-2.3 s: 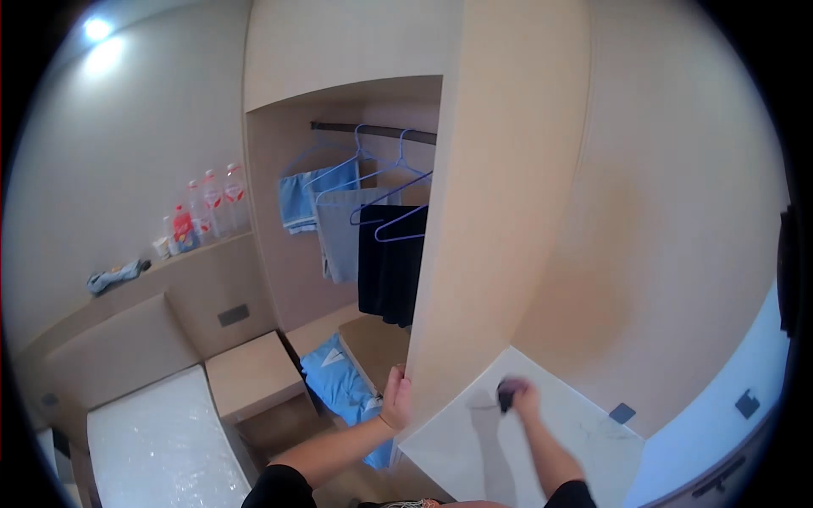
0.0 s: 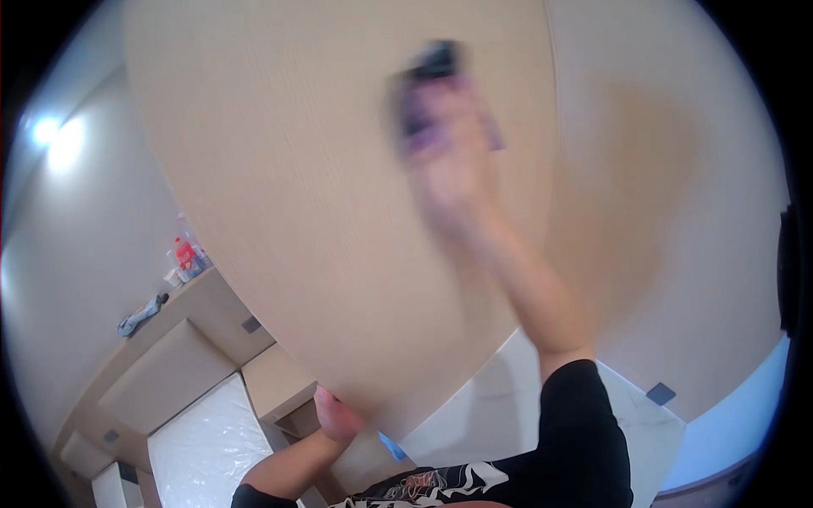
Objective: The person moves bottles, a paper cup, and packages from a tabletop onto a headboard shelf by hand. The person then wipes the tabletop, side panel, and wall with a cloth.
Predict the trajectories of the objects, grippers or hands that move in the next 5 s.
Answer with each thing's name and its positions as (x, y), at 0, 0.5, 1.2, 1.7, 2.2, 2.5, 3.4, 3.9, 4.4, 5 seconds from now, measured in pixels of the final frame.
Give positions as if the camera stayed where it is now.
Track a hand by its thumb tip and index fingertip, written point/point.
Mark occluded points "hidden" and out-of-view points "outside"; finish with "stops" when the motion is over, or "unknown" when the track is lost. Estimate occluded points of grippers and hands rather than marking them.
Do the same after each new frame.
purple and black cleaning cloth: (434, 95) (520, 106) (290, 281) (529, 157) (474, 187) (540, 164) (538, 192) (320, 352) (432, 296) (513, 251)
left hand: (336, 378)/(352, 361) (319, 374)/(337, 354) (313, 381)/(337, 359) (317, 381)/(341, 358) (319, 382)/(338, 361) (311, 381)/(331, 357) (321, 380)/(329, 360) (321, 386)/(326, 368) (293, 374)/(317, 358) (319, 373)/(324, 355)
right hand: (433, 117)/(424, 89) (508, 132)/(514, 108) (313, 309)/(290, 277) (514, 170)/(517, 154) (453, 220)/(454, 184) (525, 173)/(527, 162) (519, 206)/(524, 189) (322, 396)/(325, 384) (475, 282)/(479, 276) (505, 256)/(507, 248)

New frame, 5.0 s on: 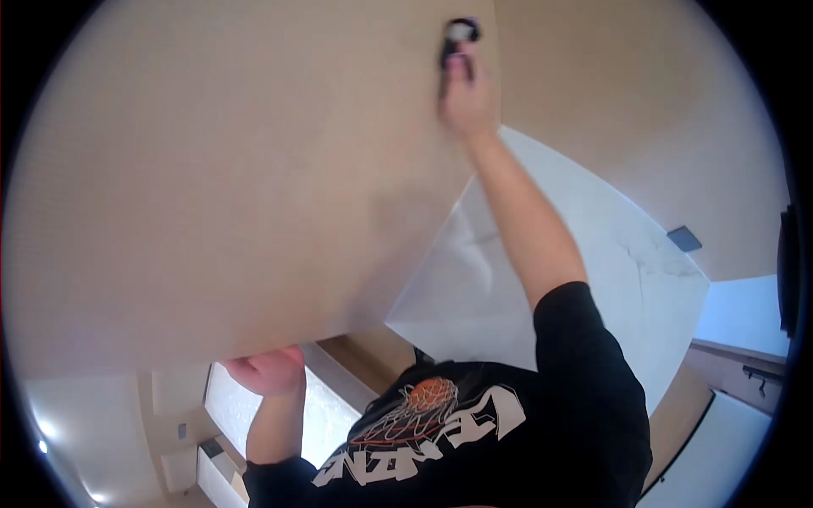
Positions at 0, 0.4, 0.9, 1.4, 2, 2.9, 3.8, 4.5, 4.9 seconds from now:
purple and black cleaning cloth: (459, 46) (425, 97) (456, 78) (372, 213) (491, 66) (458, 96) (367, 276) (505, 84) (389, 279)
left hand: (231, 336)/(224, 312) (244, 334)/(236, 313) (235, 346)/(238, 315) (234, 347)/(237, 315) (223, 341)/(225, 313) (259, 344)/(256, 304) (249, 341)/(267, 289) (221, 373)/(250, 312) (219, 372)/(213, 326)
right hand: (446, 56)/(448, 44) (405, 118)/(410, 103) (451, 86)/(453, 73) (351, 244)/(350, 210) (487, 68)/(492, 47) (442, 119)/(451, 90) (357, 295)/(353, 262) (497, 90)/(507, 73) (368, 308)/(371, 275)

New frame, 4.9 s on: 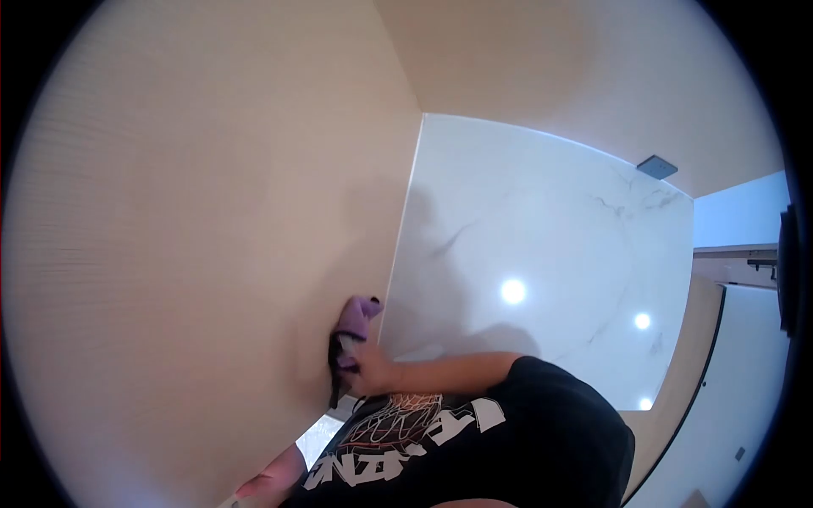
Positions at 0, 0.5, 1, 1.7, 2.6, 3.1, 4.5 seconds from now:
purple and black cleaning cloth: (352, 333) (406, 78) (333, 387) (417, 98) (378, 323) (422, 119) (425, 152)
left hand: (230, 484)/(204, 449) (243, 490)/(216, 456) (219, 481)/(216, 447) (218, 480)/(197, 462) (234, 486)/(201, 434) (232, 486)/(203, 453) (232, 500)/(213, 434)
right hand: (343, 369)/(332, 337) (395, 91)/(399, 72) (339, 413)/(332, 408) (404, 119)/(409, 98) (361, 336)/(375, 306) (411, 119)/(420, 111) (423, 157)/(426, 147)

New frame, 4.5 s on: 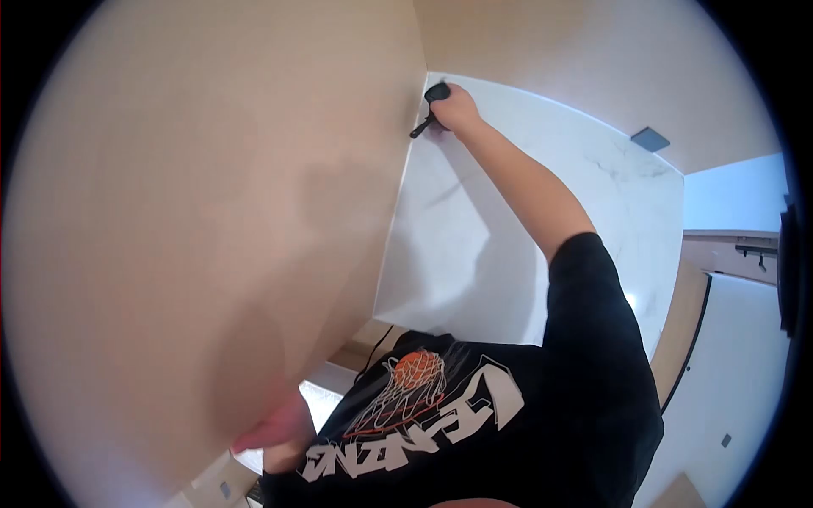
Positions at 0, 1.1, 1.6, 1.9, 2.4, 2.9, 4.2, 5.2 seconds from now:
purple and black cleaning cloth: (436, 102) (421, 150) (434, 81) (427, 91) (425, 157) (421, 174) (372, 259) (254, 372)
left hand: (229, 462)/(208, 375) (226, 371)/(200, 301) (232, 348)/(199, 287) (241, 342)/(203, 285) (243, 427)/(200, 390) (257, 397)/(251, 338) (231, 414)/(223, 336) (224, 414)/(224, 350)
right hand: (434, 106)/(436, 97) (434, 158)/(426, 159) (447, 89)/(441, 85) (437, 99)/(431, 94) (430, 158)/(429, 143) (417, 195)/(419, 176) (372, 253)/(365, 217) (276, 375)/(266, 393)

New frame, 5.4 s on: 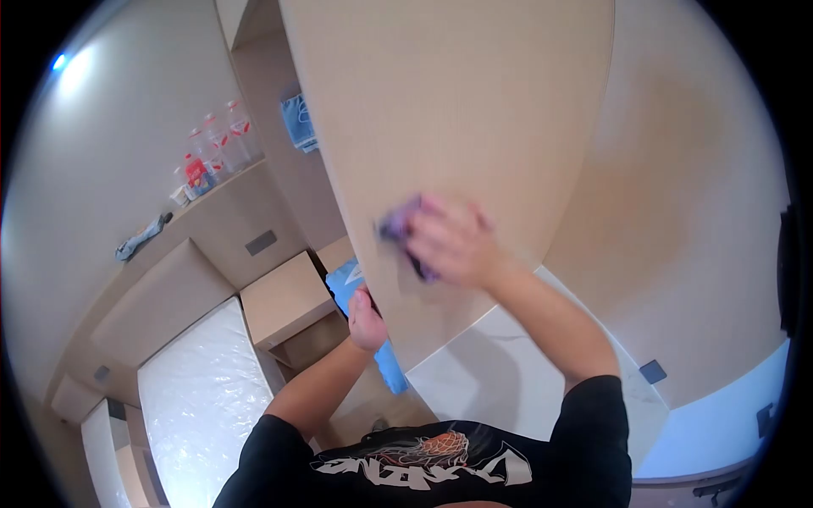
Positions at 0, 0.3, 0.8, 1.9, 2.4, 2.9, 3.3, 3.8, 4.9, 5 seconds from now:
purple and black cleaning cloth: (409, 231) outside (446, 81) (599, 50) (721, 151) (625, 88) (767, 216) hidden hidden (780, 290)
left hand: (355, 287)/(396, 271) (357, 289)/(391, 274) (368, 290)/(393, 271) (405, 289)/(382, 255) unknown
right hand: (425, 249)/(407, 241) outside (449, 107)/(441, 74) (593, 57)/(601, 42) (708, 152)/(725, 144) (634, 108)/(635, 92) (755, 211)/(763, 209) unknown

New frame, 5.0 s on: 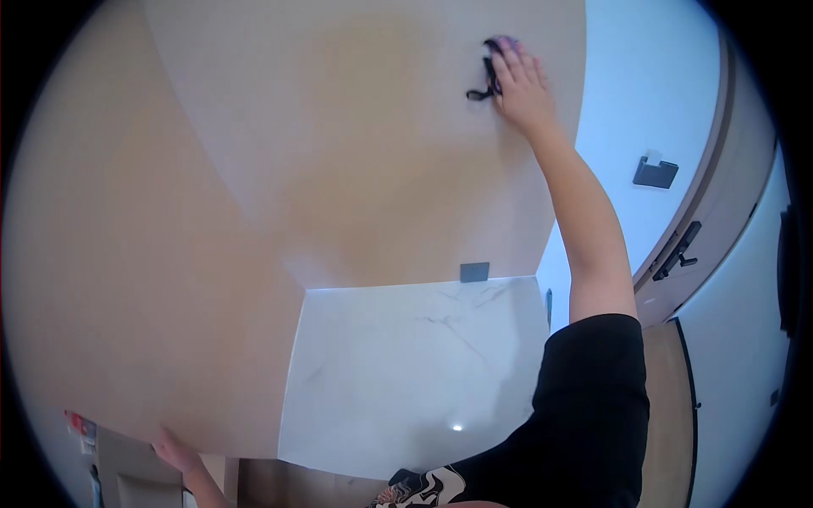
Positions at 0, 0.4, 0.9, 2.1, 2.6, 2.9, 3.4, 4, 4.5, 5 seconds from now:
purple and black cleaning cloth: (497, 66) (538, 68) (554, 130) (538, 221) (508, 259) (505, 280) (473, 255) (493, 283) (515, 72) (478, 269)
left hand: (160, 426)/(156, 416) (303, 462)/(268, 460) (529, 435)/(501, 424) (539, 416)/(512, 411) (538, 416)/(510, 411) (537, 415)/(509, 411) (532, 418)/(504, 413) (533, 416)/(507, 411) (539, 416)/(512, 413) unknown
right hand: (503, 78)/(503, 48) (542, 83)/(536, 51) (569, 135)/(556, 115) (544, 211)/(533, 202) (515, 258)/(501, 253) (513, 277)/(498, 274) (478, 256)/(471, 249) (505, 288)/(494, 286) (528, 84)/(511, 68) (488, 264)/(476, 259)

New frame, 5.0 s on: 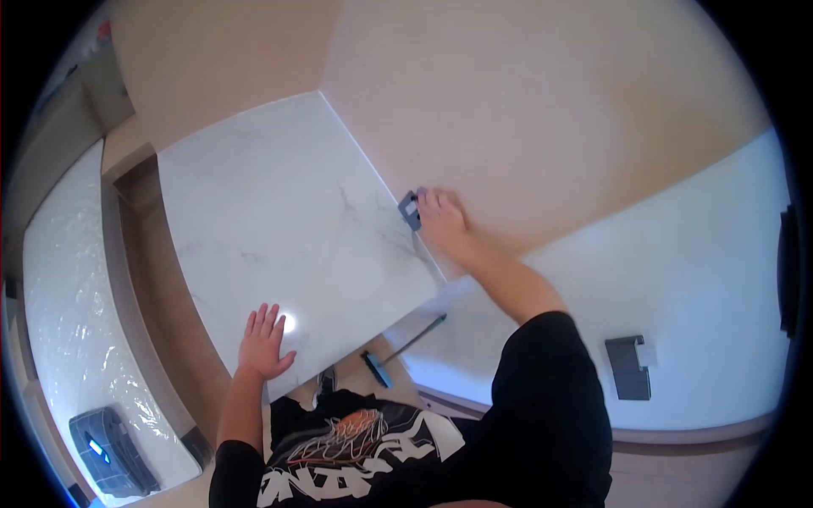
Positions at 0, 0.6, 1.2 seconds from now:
purple and black cleaning cloth: (415, 207) (440, 161) hidden
right hand: (427, 214)/(424, 199) (445, 185)/(446, 172) (549, 16)/outside

